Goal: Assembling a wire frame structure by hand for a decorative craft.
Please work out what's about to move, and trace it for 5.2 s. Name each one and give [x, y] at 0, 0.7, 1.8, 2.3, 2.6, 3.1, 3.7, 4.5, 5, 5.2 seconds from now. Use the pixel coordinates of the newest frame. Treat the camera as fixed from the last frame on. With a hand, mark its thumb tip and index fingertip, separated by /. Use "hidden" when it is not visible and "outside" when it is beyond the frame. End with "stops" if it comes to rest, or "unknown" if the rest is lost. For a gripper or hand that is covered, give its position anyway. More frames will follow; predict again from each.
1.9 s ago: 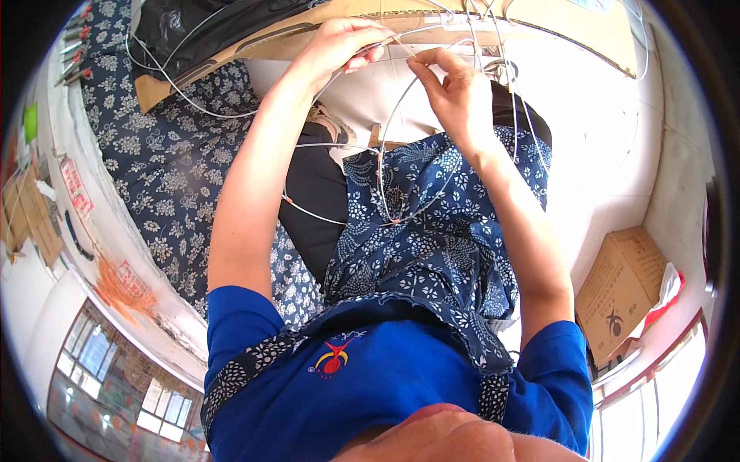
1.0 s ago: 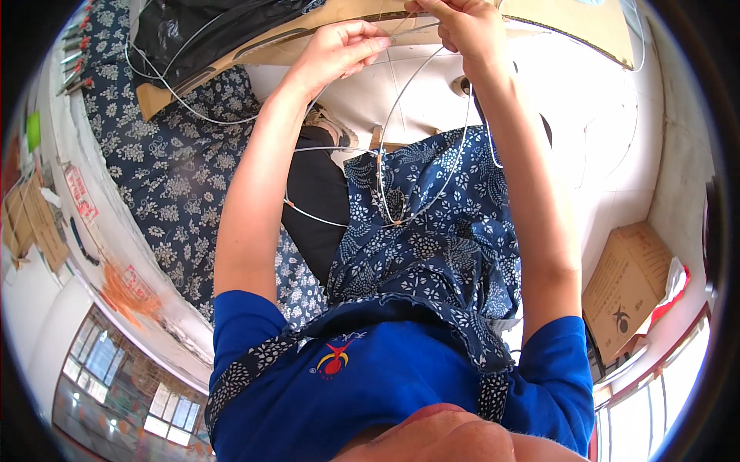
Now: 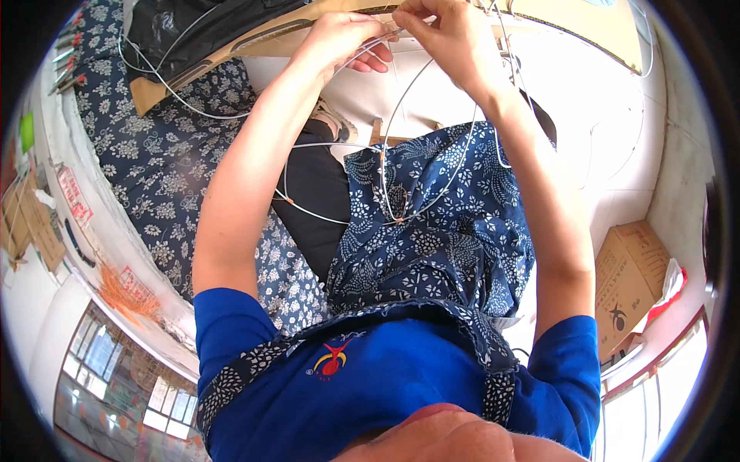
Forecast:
white wire butterfly frame: [419, 72] [424, 70] [445, 50] stops
left hand: [389, 25]/[394, 36] [388, 26]/[391, 34] [389, 46]/[399, 32] [390, 35]/[387, 31] [383, 31]/[382, 24] [388, 38]/[386, 33] [376, 26]/[384, 31] [382, 26]/[370, 29] [378, 25]/[368, 29] [376, 21]/[369, 27]
right hand: [405, 18]/[411, 19] [405, 64]/[411, 46] [399, 71]/[403, 43] [395, 81]/[385, 52] [403, 79]/[396, 51] [399, 70]/[390, 44] [402, 66]/[393, 42] [421, 56]/[396, 38] [406, 61]/[394, 42] [406, 59]/[395, 39]

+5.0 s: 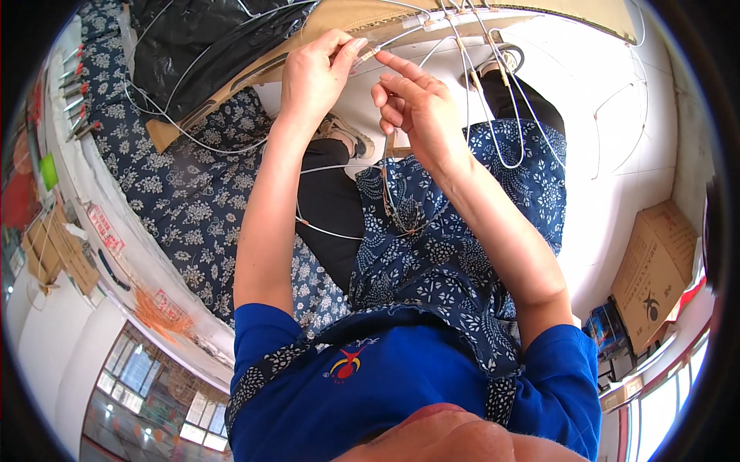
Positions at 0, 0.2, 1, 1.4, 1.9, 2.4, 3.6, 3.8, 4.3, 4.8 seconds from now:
white wire butterfly frame: [428, 55] [429, 56] [429, 55] [429, 54] [428, 52] [424, 53] [408, 84] [417, 78] [421, 74] [414, 78]
thin orange binding thread: [368, 52] [367, 52] [371, 47] [373, 48] [377, 37] [386, 76] [392, 60] [391, 39] [378, 43] [392, 51]
left hand: [360, 45]/[353, 51] [357, 42]/[353, 49] [375, 39]/[361, 39] [377, 44]/[364, 41] [378, 36]/[362, 34] [416, 128]/[405, 130] [388, 55]/[394, 52] [394, 45]/[396, 41] [389, 45]/[383, 34] [384, 63]/[389, 55]
right hand: [389, 79]/[378, 59] [388, 77]/[378, 57] [389, 77]/[378, 57] [385, 81]/[377, 58] [383, 84]/[371, 63] [387, 73]/[384, 67] [417, 81]/[409, 72] [395, 29]/[399, 18] [365, 33]/[384, 29] [401, 58]/[406, 52]

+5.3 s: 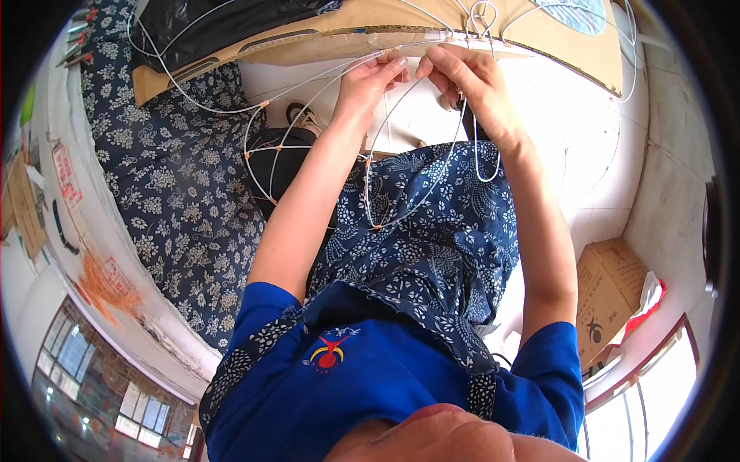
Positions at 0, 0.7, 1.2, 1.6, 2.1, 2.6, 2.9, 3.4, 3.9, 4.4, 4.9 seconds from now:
thin orange binding thread: [412, 58] [398, 45] [394, 44] [400, 53] [411, 61] [399, 44] [392, 55] [407, 48] [387, 46] [392, 45] [405, 59]
left hand: [402, 61]/[403, 60] [401, 45]/[399, 44] [401, 50]/[398, 45] [397, 57]/[406, 57] [403, 57]/[408, 56] [412, 62]/[414, 64] [409, 76]/[414, 79] [409, 67]/[411, 69] [402, 41]/[404, 42] [398, 52]/[405, 46] [395, 56]/[406, 55]
right hand: [428, 61]/[421, 72] [405, 33]/[422, 42] [397, 36]/[407, 43] [406, 57]/[407, 54] [418, 73]/[421, 80] [413, 28]/[416, 33] [403, 50]/[412, 45] [425, 51]/[426, 53] [386, 35]/[412, 56] [399, 33]/[402, 39] [416, 79]/[420, 72]

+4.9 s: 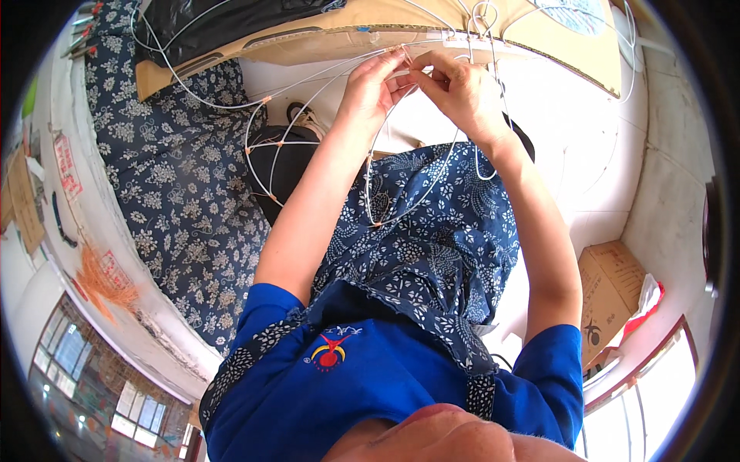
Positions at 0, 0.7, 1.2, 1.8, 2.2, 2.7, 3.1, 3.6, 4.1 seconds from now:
thin orange binding thread: [407, 58] [412, 64] [404, 42] [391, 41] [405, 58] [405, 44] [390, 45] [408, 51] [407, 40]
left hand: [398, 55]/[408, 54] [405, 58]/[410, 56] [395, 46]/[394, 46] [391, 43]/[390, 39] [399, 57]/[411, 55] [400, 47]/[402, 48] [394, 43]/[394, 40] [397, 57]/[411, 54] [400, 55]/[416, 54]
right hand: [418, 77]/[422, 70] [427, 74]/[424, 82] [419, 31]/[423, 35] [391, 38]/[405, 40] [414, 73]/[417, 65] [415, 42]/[419, 38] [394, 37]/[408, 37] [417, 58]/[421, 56] [420, 26]/[420, 32]

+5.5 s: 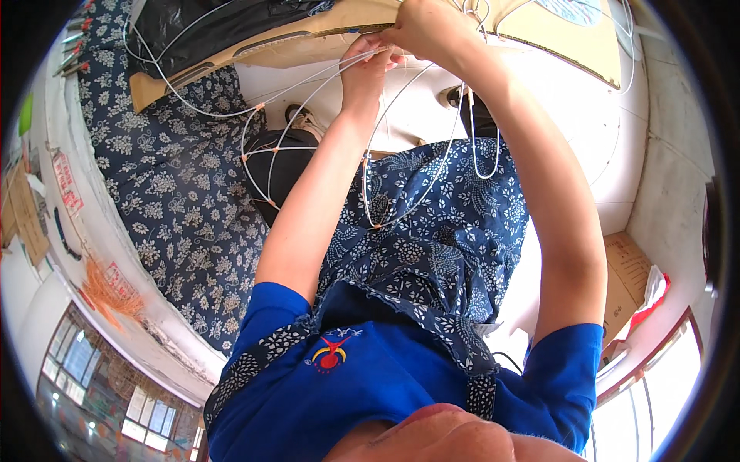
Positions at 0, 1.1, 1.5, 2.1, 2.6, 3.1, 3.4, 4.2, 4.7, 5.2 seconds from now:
white wire butterfly frame: [414, 79] [411, 86] [412, 85] [414, 79] [416, 77] [425, 58] [429, 50] [414, 55] stops
thin orange binding thread: [384, 44] [400, 64] [407, 67] [387, 49] [380, 50] [375, 51] [368, 45] [347, 60] [353, 60] [355, 55]
left hand: [391, 42]/[390, 40] [388, 53]/[404, 52] [386, 54]/[399, 53] [357, 56]/[366, 57] [358, 59]/[366, 58] [355, 54]/[361, 55] [349, 51]/[354, 54] [314, 85]/[314, 80] [322, 87]/[318, 91] [311, 97]/[308, 100]
right hand: [389, 36]/[413, 39] [406, 77]/[406, 64] [416, 84]/[420, 76] [410, 55]/[407, 46] [405, 37]/[402, 44] [395, 47]/[390, 45] [384, 47]/[381, 44] [380, 39]/[378, 42] [387, 44]/[377, 45] [386, 44]/[372, 45]

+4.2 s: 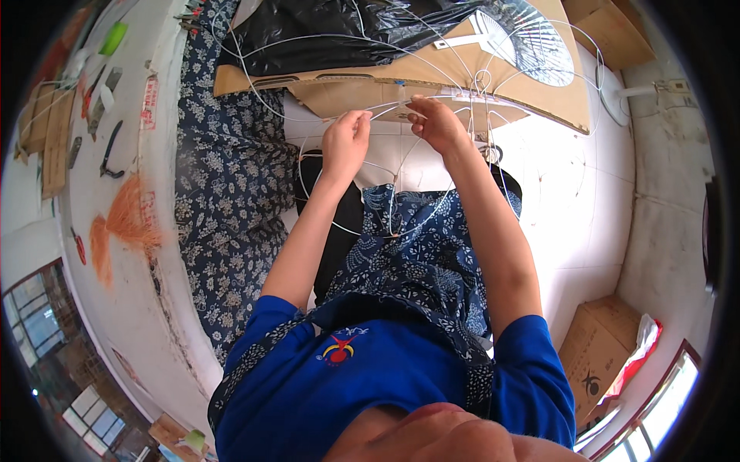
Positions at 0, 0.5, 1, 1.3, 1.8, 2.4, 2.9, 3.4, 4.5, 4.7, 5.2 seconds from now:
white wire butterfly frame: [437, 110] [439, 112] [438, 110] [439, 112] [440, 109] [444, 108] [441, 108] [446, 108] [438, 118] [441, 122] [441, 128]
thin orange binding thread: [391, 106] [396, 106] [396, 105] [399, 106] [397, 105] [401, 104] [401, 107] [412, 107] [415, 109] [417, 104] [425, 106]
left hand: [367, 116]/[366, 114] [374, 117]/[368, 121] [363, 125]/[357, 129] [381, 111]/[388, 117] [387, 112]/[387, 111] [387, 115]/[387, 111] [398, 117]/[397, 115] [414, 110]/[414, 111] [413, 121]/[413, 121] [410, 107]/[409, 103] [424, 94]/[425, 103]
right hand: [415, 96]/[413, 99] [420, 100]/[413, 101] [419, 100]/[409, 100] [418, 102]/[407, 102] [418, 101]/[408, 102] [420, 101]/[409, 100] [416, 108]/[407, 103] [415, 108]/[408, 104] [435, 104]/[439, 105] [440, 103]/[444, 104] [443, 107]/[446, 109]

